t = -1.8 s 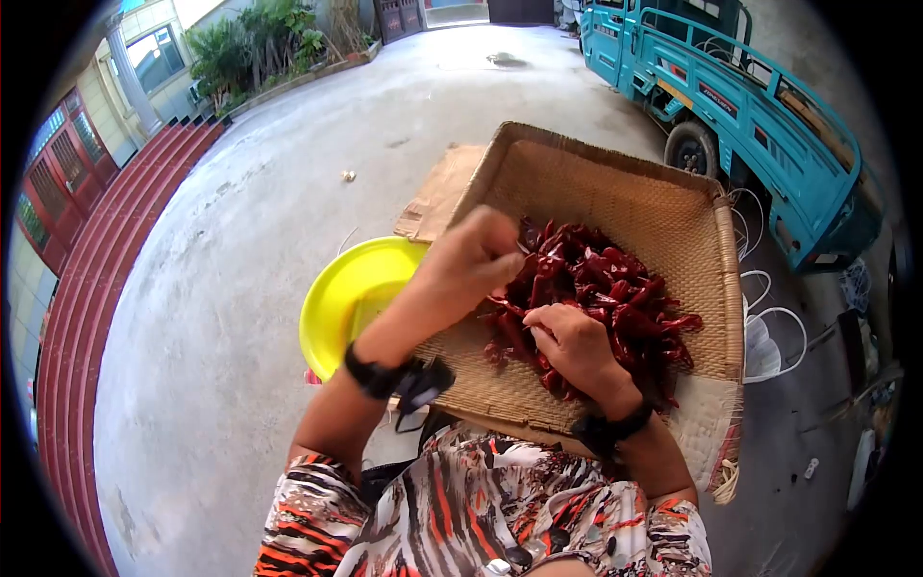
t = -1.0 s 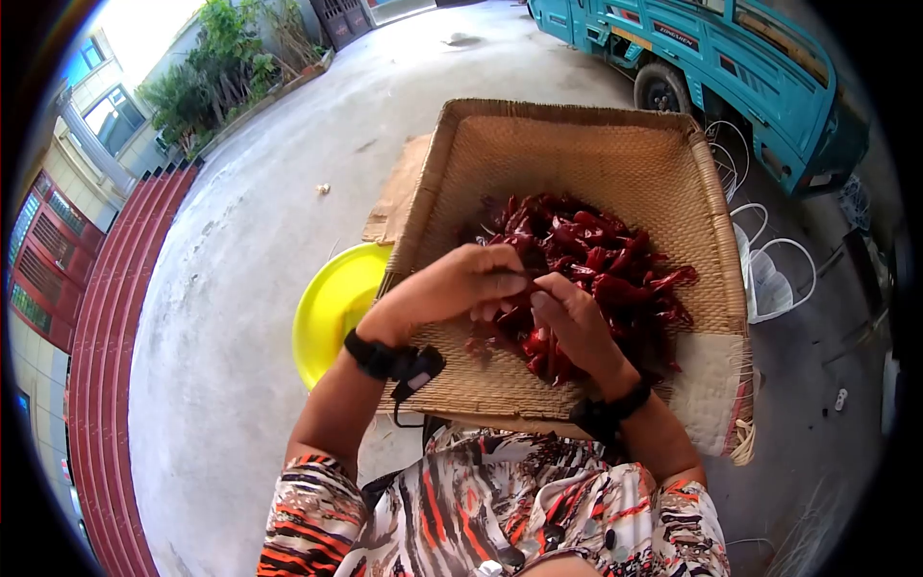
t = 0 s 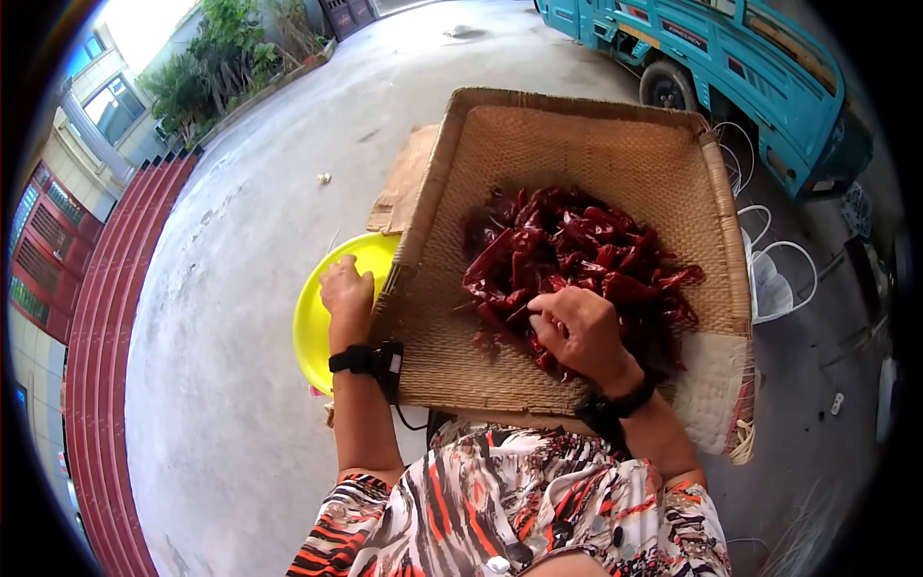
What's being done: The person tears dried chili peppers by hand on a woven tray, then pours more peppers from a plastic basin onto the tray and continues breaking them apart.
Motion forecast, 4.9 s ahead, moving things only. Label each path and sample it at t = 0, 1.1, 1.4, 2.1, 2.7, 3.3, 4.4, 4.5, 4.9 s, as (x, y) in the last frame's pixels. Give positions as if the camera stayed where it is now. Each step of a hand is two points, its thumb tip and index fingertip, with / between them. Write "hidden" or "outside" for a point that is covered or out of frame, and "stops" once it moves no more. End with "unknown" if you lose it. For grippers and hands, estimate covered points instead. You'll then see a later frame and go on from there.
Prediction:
broad dried red chili pepper: hidden (523, 295) (519, 298) (402, 232) hidden hidden hidden hidden hidden
small dried red chili pepper: hidden hidden hidden hidden (518, 297) (575, 318) hidden hidden hidden
left hand: (366, 272)/(352, 260) (502, 290)/(501, 298) (501, 296)/(500, 300) (392, 236)/(396, 237) (507, 302)/(506, 285) (569, 335)/(558, 321) (382, 265)/(367, 254) (436, 282)/(429, 267) (476, 301)/(476, 290)
right hand: (538, 318)/(537, 307) (556, 286)/(542, 280) (549, 288)/(536, 284) (608, 270)/(606, 254) (628, 255)/(621, 256) (589, 285)/(583, 274) (605, 265)/(604, 251) (602, 266)/(599, 253) (572, 281)/(568, 266)

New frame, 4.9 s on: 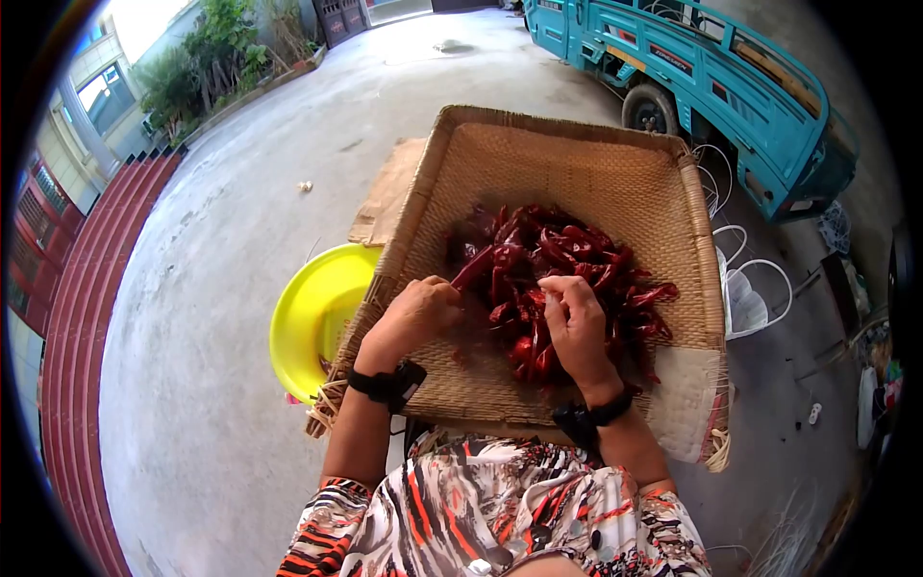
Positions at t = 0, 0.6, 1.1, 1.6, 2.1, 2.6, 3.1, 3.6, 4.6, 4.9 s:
slender dried red chili pepper: (472, 268) (513, 309) (525, 320) (362, 259) hidden hidden hidden hidden hidden hidden
dried red chili pepper: hidden hidden hidden (463, 309) (464, 310) (493, 323) (408, 261) hidden hidden hidden
dark red dried chili pepper: hidden hidden hidden hidden hidden hidden hidden (479, 326) (506, 320) (467, 279)
left hand: (456, 313)/(456, 302) (503, 326)/(498, 311) (521, 342)/(526, 328) (363, 271)/(343, 262) (448, 323)/(454, 306) (479, 311)/(483, 313) (384, 253)/(385, 247) (464, 335)/(477, 314) (492, 320)/(485, 313) (451, 272)/(445, 269)
right hand: (550, 295)/(547, 281) (525, 309)/(529, 290) (541, 300)/(531, 298) (574, 285)/(563, 271) (561, 293)/(549, 284) (508, 336)/(504, 310) (530, 308)/(526, 299) (535, 306)/(528, 296) (507, 334)/(505, 301) (530, 310)/(530, 285)

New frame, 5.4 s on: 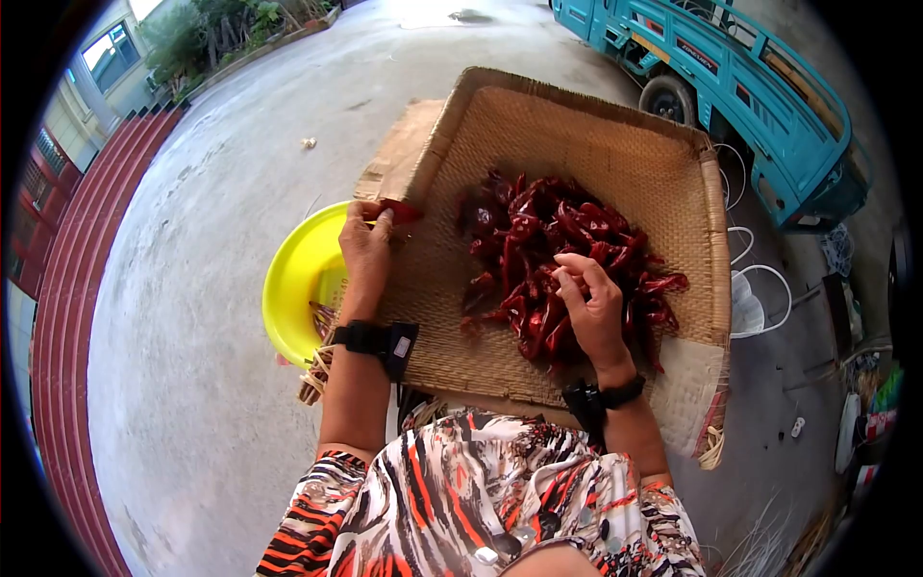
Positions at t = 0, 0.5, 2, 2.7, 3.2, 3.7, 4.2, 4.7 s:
short dried red chili pepper: hidden hidden (522, 267) (437, 192) hidden hidden hidden hidden
wide dark red dried chili pepper: hidden hidden hidden hidden hidden hidden (494, 220) (521, 275)
left hand: (388, 212)/(379, 212) (353, 220)/(324, 207) (497, 259)/(503, 245) (426, 207)/(439, 209) (507, 258)/(514, 231) (501, 247)/(497, 229) (494, 241)/(484, 240) (506, 277)/(507, 268)
right hand: (562, 275)/(560, 256) (564, 275)/(561, 257) (544, 283)/(547, 259) (591, 263)/(581, 244) (588, 264)/(575, 250) (579, 268)/(566, 259) (574, 272)/(565, 256) (541, 285)/(538, 262)

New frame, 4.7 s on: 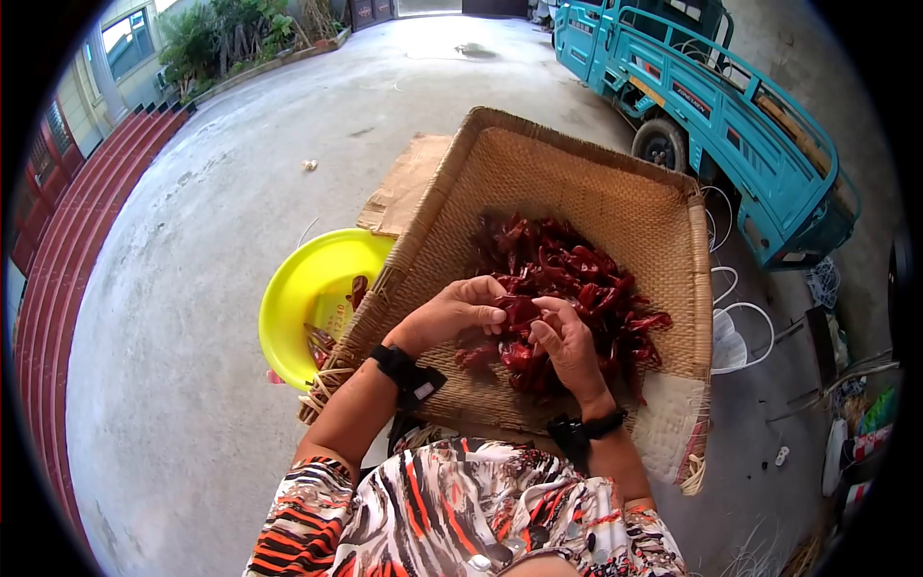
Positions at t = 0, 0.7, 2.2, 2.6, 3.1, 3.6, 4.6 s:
wide dark red dried chili pepper: (516, 312) (340, 269) (317, 309) stops
dried red chili pepper: hidden hidden (511, 319) (432, 229) hidden hidden hidden
wrinkled dried red chili pepper: hidden hidden hidden hidden (497, 295) (512, 317) (502, 301)
left hand: (504, 312)/(505, 304) (370, 231)/(327, 218) (502, 318)/(510, 312) (416, 239)/(413, 229) (478, 276)/(482, 261) (504, 309)/(508, 298) (483, 289)/(489, 273)
right hand: (535, 321)/(533, 300) (557, 310)/(555, 293) (517, 333)/(519, 300) (595, 298)/(606, 281) (573, 302)/(579, 291) (520, 319)/(521, 309) (547, 278)/(562, 247)

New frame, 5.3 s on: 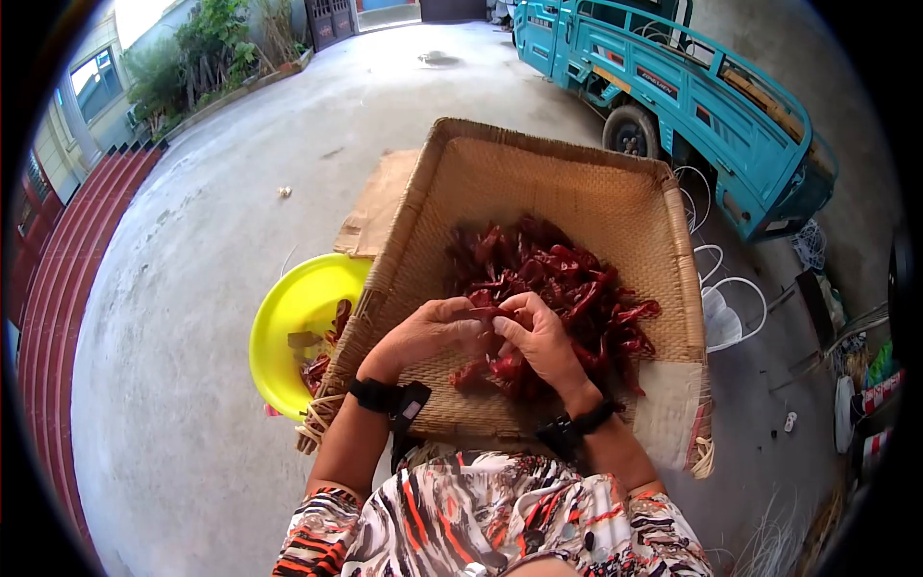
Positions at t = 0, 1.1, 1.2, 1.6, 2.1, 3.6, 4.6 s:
wrinkled dried red chili pepper: (487, 317) (469, 304) (472, 306) (482, 315) (392, 255) hidden hidden
large dried red chili pepper: hidden hidden hidden hidden hidden (529, 323) (506, 314)
left hand: (481, 323)/(481, 327) (448, 289)/(451, 282) (455, 290)/(458, 285) (466, 300)/(472, 310) (368, 261)/(388, 268) (315, 269)/(337, 261) (484, 333)/(485, 320)
right hand: (499, 320)/(502, 308) (534, 288)/(543, 280) (542, 283)/(553, 276) (496, 321)/(504, 312) (526, 317)/(534, 299) (540, 325)/(541, 311) (511, 317)/(508, 304)

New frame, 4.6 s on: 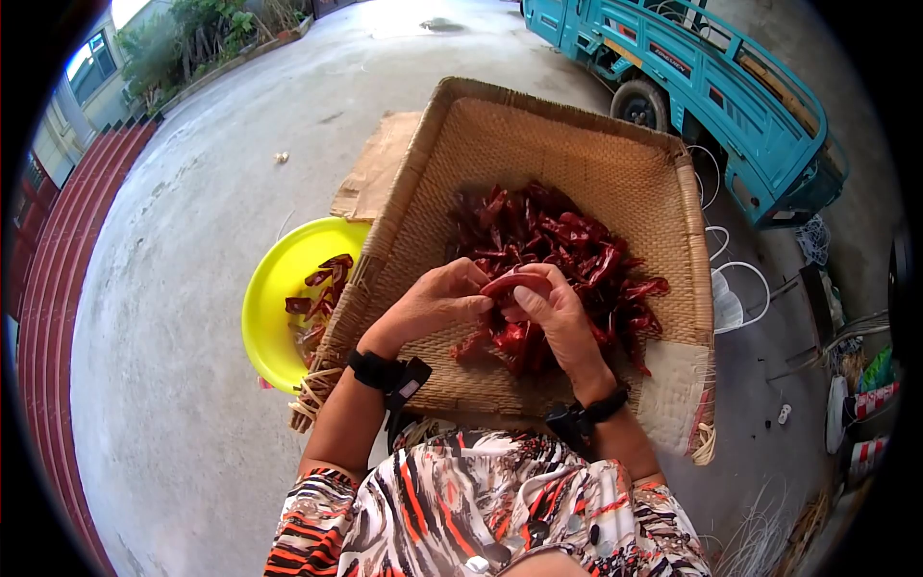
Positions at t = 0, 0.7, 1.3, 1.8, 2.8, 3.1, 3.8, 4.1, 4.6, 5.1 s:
large dried red chili pepper: (515, 284) (504, 288) (514, 289) (331, 211) hidden hidden hidden hidden hidden hidden
long thin dried red chili pepper: hidden hidden hidden hidden (490, 293) (492, 297) (321, 211) hidden hidden hidden
long glossy dried red chili pepper: hidden hidden hidden hidden hidden hidden hidden (532, 336) (524, 298) (499, 251)
left hand: (491, 304)/(492, 289) (481, 292)/(482, 298) (481, 277)/(489, 284) (321, 235)/(335, 230) (467, 286)/(468, 280) (482, 287)/(480, 281) (323, 234)/(306, 229) (357, 230)/(349, 216) (493, 324)/(494, 304) (466, 274)/(472, 271)
right hand: (520, 287)/(517, 273) (527, 284)/(522, 284) (515, 296)/(513, 283) (556, 277)/(555, 260) (505, 314)/(510, 284) (510, 312)/(506, 293) (550, 316)/(534, 301) (544, 331)/(530, 322) (506, 316)/(510, 298) (520, 299)/(518, 287)

